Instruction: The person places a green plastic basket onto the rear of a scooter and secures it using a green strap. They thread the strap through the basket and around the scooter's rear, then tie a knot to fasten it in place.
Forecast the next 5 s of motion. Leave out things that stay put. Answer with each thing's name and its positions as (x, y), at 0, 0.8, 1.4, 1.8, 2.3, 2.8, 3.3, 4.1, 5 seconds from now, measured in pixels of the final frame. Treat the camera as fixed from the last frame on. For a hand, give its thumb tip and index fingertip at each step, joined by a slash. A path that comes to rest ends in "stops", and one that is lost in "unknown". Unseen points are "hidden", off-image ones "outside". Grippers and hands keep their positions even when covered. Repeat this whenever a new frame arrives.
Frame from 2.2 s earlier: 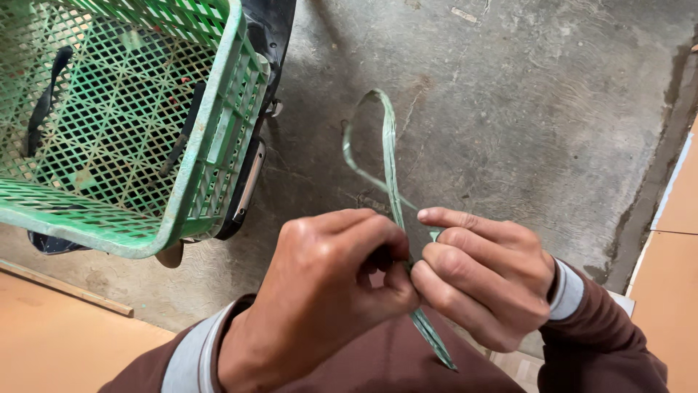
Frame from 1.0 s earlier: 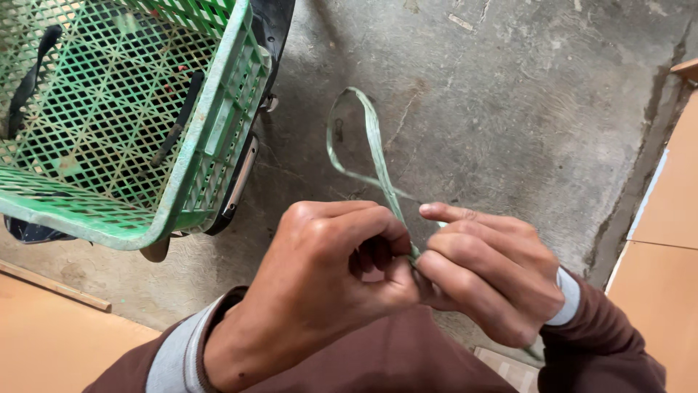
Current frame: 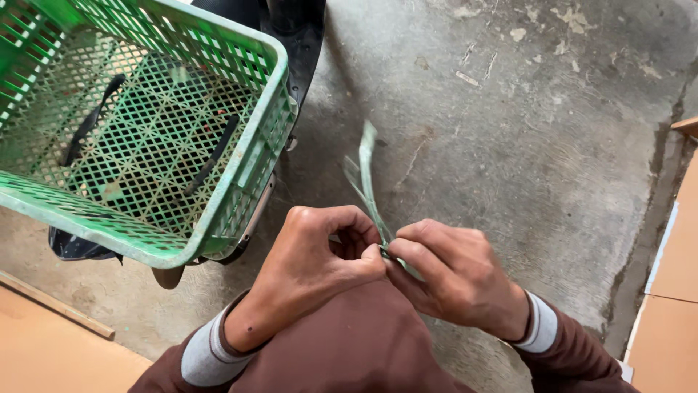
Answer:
green plastic strap: (370, 196) (376, 209) (359, 218) (350, 226) (382, 217) (370, 231) (373, 234) (404, 261) (397, 235)
left hand: (378, 253)/(371, 248) (369, 228)/(370, 229) (350, 218)/(356, 216) (329, 226)/(336, 226) (371, 243)/(364, 193) (354, 244)/(344, 184) (382, 246)/(382, 216) (391, 268)/(395, 241) (389, 250)/(396, 235)
right hand: (388, 261)/(398, 248) (377, 239)/(385, 229) (433, 235)/(413, 229) (376, 234)/(383, 223) (408, 214)/(414, 206) (390, 226)/(394, 210) (393, 240)/(399, 226) (399, 265)/(408, 246) (413, 235)/(411, 236)

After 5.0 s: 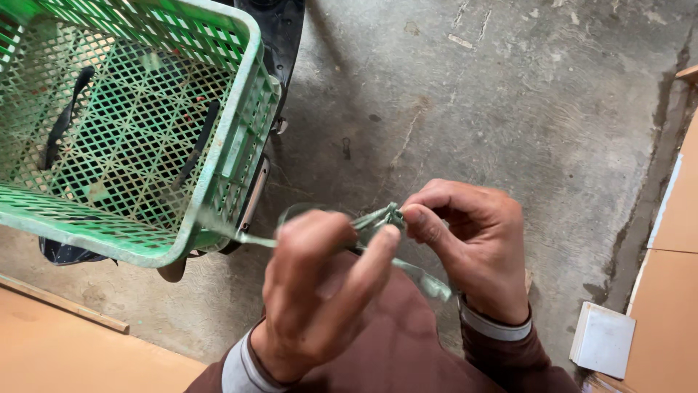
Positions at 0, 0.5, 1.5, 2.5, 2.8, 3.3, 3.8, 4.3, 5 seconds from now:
green plastic strap: (387, 215) (393, 227) (385, 211) (406, 196) (401, 206) (363, 204) (298, 236) (212, 314) (297, 255)
left hand: (379, 231)/(383, 216) (386, 227)/(382, 219) (379, 206)/(377, 194) (399, 207)/(396, 198) (401, 216)/(387, 209) (254, 205)/(264, 197) (262, 269)/(248, 229) (97, 294)/(109, 279) (34, 389)/(49, 375)
right hand: (405, 213)/(403, 215) (405, 238)/(410, 232) (393, 216)/(410, 214) (425, 203)/(427, 194) (415, 219)/(414, 199) (476, 163)/(462, 165) (352, 179)/(341, 171) (353, 229)/(322, 182) (478, 87)/(478, 92)

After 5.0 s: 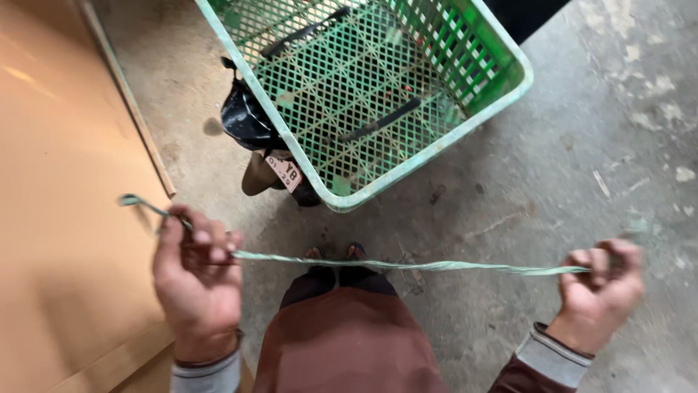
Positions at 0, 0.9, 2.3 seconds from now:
green plastic strap: (393, 265) (370, 249) (236, 173)
left hand: (164, 216)/(180, 213) (318, 247)/(325, 236) (210, 103)/(207, 113)
right hand: (633, 247)/(629, 251) (478, 228)/(452, 218) (235, 237)/(257, 230)

